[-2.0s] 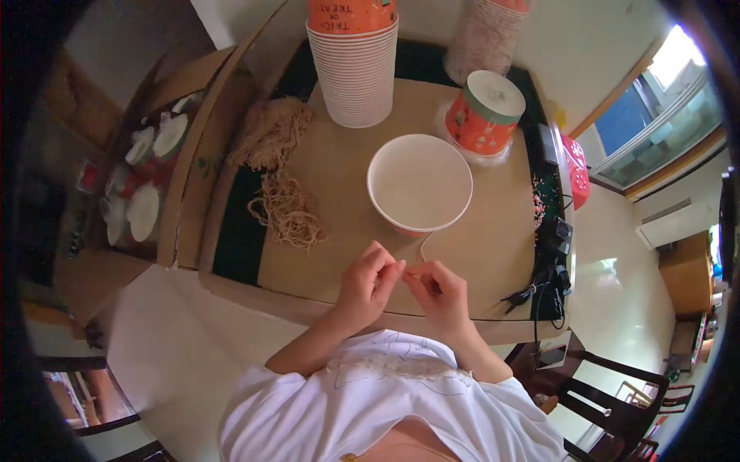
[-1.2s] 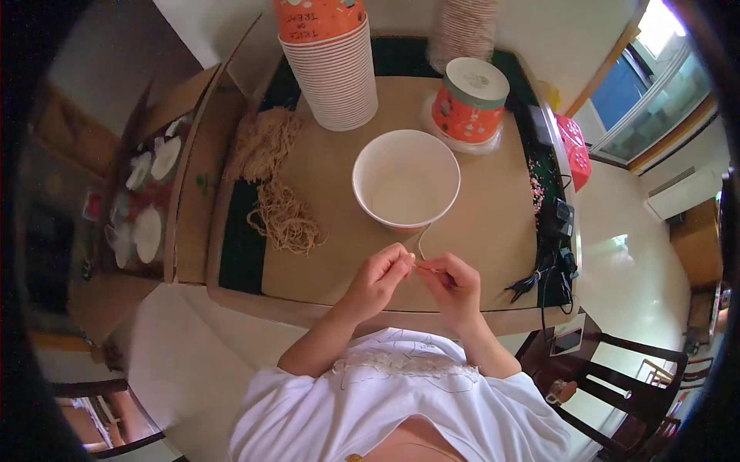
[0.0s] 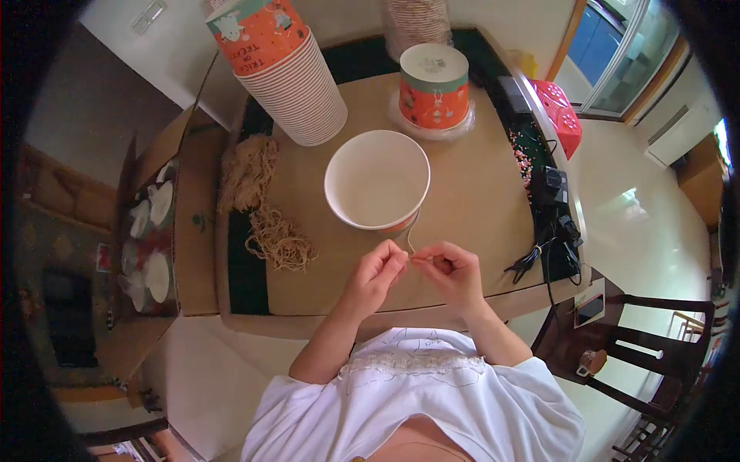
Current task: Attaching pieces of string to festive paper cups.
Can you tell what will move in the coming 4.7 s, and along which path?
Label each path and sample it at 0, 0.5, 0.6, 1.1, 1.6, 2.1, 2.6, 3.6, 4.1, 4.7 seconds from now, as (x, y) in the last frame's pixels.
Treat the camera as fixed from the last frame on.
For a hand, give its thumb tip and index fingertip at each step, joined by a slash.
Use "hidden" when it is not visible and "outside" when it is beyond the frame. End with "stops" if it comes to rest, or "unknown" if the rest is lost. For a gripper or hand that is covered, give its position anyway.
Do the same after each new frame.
orange paper cup with white interior: (377, 182) (377, 182) (377, 182) (369, 171) (356, 188) (350, 188) (370, 166) (359, 178) (380, 163) (376, 162)
piece of tan twine: (409, 238) (410, 238) (409, 238) (410, 239) (408, 242) (411, 245) (417, 269) (433, 351) (431, 297) (436, 281)
left hand: (402, 255)/(402, 266) (402, 261)/(398, 264) (402, 262)/(398, 263) (371, 200)/(372, 193) (355, 208)/(366, 185) (356, 190)/(357, 176) (393, 197)/(396, 178) (396, 209)/(395, 194) (400, 189)/(404, 173) (401, 189)/(407, 173)
right hand: (417, 262)/(417, 260) (415, 263)/(414, 260) (415, 263)/(413, 262) (428, 240)/(431, 240) (396, 215)/(400, 209) (400, 216)/(403, 211) outside outside (417, 213)/(417, 206) (419, 189)/(424, 182)

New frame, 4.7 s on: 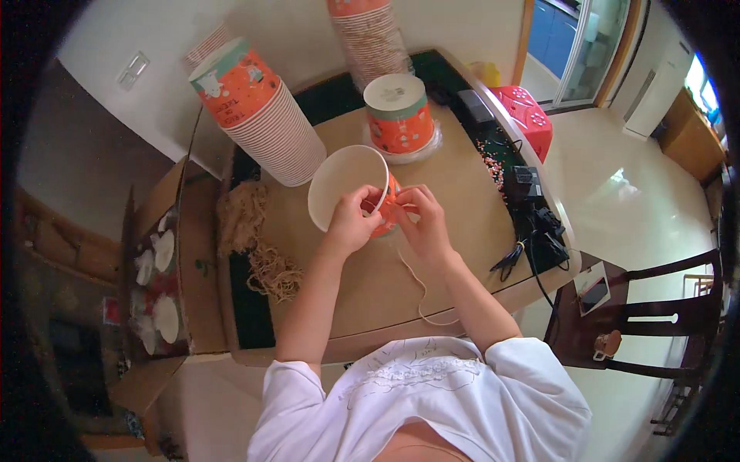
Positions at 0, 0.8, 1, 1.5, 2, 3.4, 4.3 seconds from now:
orange paper cup with white interior: (353, 191) (349, 198) (349, 201) (355, 217) (360, 220) (358, 214) (358, 214)
piece of tan twine: (423, 290) (419, 284) (416, 284) (404, 245) (392, 208) (370, 267) (374, 266)
left hand: (379, 211)/(382, 197) (384, 212)/(390, 212) (383, 207)/(382, 210) (380, 206)/(389, 203) (391, 201)/(390, 204) (402, 217)/(399, 221) (391, 208)/(385, 210)
right hand: (394, 209)/(398, 202) (396, 214)/(397, 209) (396, 223)/(398, 218) (356, 232)/(338, 225) (397, 208)/(394, 198) (405, 195)/(401, 192) (399, 205)/(400, 199)

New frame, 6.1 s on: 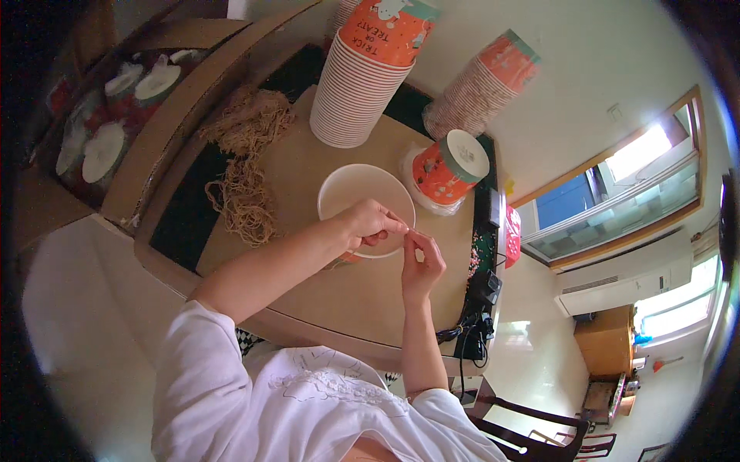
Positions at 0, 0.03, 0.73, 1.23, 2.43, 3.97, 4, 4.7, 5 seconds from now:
orange paper cup with white interior: (365, 209) (366, 209) (366, 206) (368, 205) (377, 208) (376, 213) (376, 213) (380, 206) (378, 213)
piece of tan twine: (339, 262) (339, 262) (341, 272) (340, 272) (339, 270) (342, 268) (342, 268) (408, 233) (402, 229)
left hand: (403, 227)/(404, 231) (403, 227)/(404, 231) (403, 226)/(401, 228) (401, 224)/(396, 224) (400, 223)/(395, 222) (403, 220)/(396, 219) (403, 220)/(396, 219) (406, 223)/(403, 222) (400, 210)/(398, 206)
right hand: (408, 237)/(411, 233) (408, 237)/(411, 232) (408, 234)/(411, 230) (407, 234)/(411, 227) (404, 236)/(407, 232) (408, 238)/(408, 236) (408, 238)/(407, 236) (408, 247)/(412, 241) (401, 256)/(403, 250)

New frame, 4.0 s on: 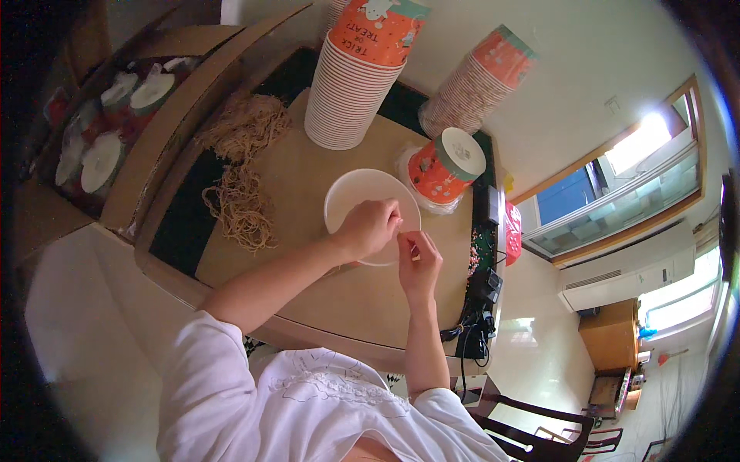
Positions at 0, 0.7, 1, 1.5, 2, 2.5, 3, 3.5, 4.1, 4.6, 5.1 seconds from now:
orange paper cup with white interior: (371, 215) (374, 208) (372, 214) (372, 222) (371, 268) (366, 222) (364, 221) (365, 238) (365, 219) stops
piece of tan twine: (339, 270) (403, 234) (397, 229) (382, 253) (388, 273) (389, 263) (386, 262) (353, 274) (382, 253) (375, 256) (380, 264)
left hand: (399, 220)/(392, 219) (400, 224)/(398, 223) (394, 211)/(392, 207) (379, 286)/(371, 271) (348, 293)/(322, 278) (357, 243)/(361, 218) (367, 247)/(375, 239) (377, 242)/(381, 234) (373, 254)/(376, 245) (373, 257)/(377, 249) (380, 262)/(381, 259)
right hand: (404, 239)/(404, 237) (405, 247)/(408, 242) (397, 256)/(400, 251) (413, 255)/(413, 257) (490, 262)/(488, 257) (429, 256)/(424, 258) (418, 252)/(413, 248) (381, 252)/(381, 251) (390, 261)/(393, 255) (380, 263)/(379, 261) (387, 263)/(383, 263)

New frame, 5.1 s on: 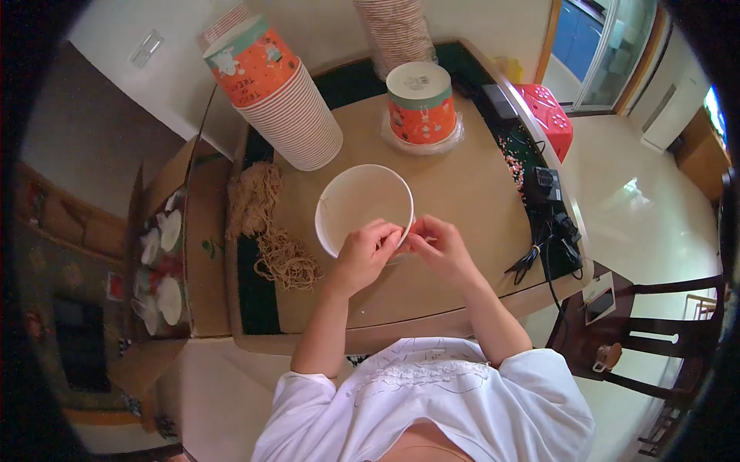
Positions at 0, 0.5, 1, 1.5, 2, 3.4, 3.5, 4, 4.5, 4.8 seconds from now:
piece of tan twine: (404, 240) (406, 229) (408, 223) (359, 244) (348, 227) (395, 230) (396, 233) (398, 230) (399, 222) (398, 229)
left hand: (399, 240)/(400, 235) (404, 224)/(401, 223) (406, 216)/(399, 210) (408, 262)/(403, 254) (402, 251)/(397, 246) (407, 240)/(400, 234) (407, 241)/(402, 236) (400, 213)/(404, 226) (395, 222)/(399, 225) (393, 230)/(397, 229)
right hand: (410, 235)/(408, 237) (423, 236)/(424, 233) (413, 222)/(416, 219) (410, 223)/(414, 223) (411, 230)/(415, 225) (414, 220)/(411, 216) (415, 221)/(412, 218) (412, 226)/(413, 221) (406, 230)/(399, 218) (403, 234)/(401, 225)

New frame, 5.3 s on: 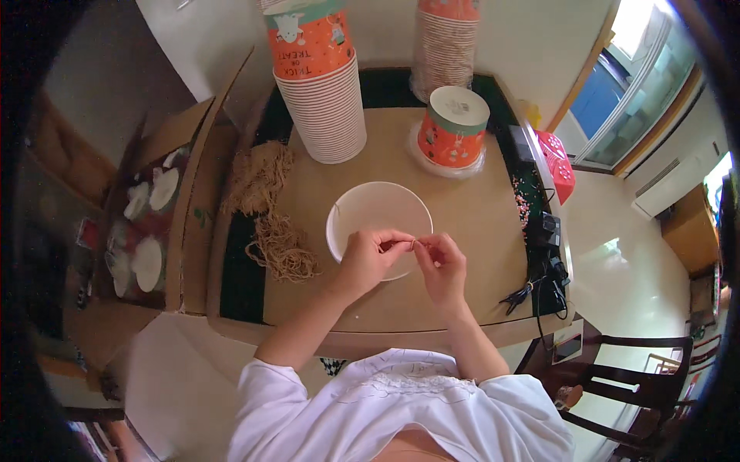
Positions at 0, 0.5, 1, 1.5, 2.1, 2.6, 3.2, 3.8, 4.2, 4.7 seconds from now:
orange paper cup with white interior: (378, 229) (378, 229) (378, 229) (378, 229) (378, 229) (378, 229) (378, 229) (378, 229) (378, 229) (375, 256)
left hand: (407, 244)/(411, 239) (400, 241)/(403, 238) (399, 236)/(402, 234) (405, 237)/(404, 236) (400, 236)/(401, 236) (396, 231)/(399, 229) (402, 239)/(402, 237) (402, 234)/(398, 232) (403, 236)/(398, 235) (411, 243)/(407, 242)

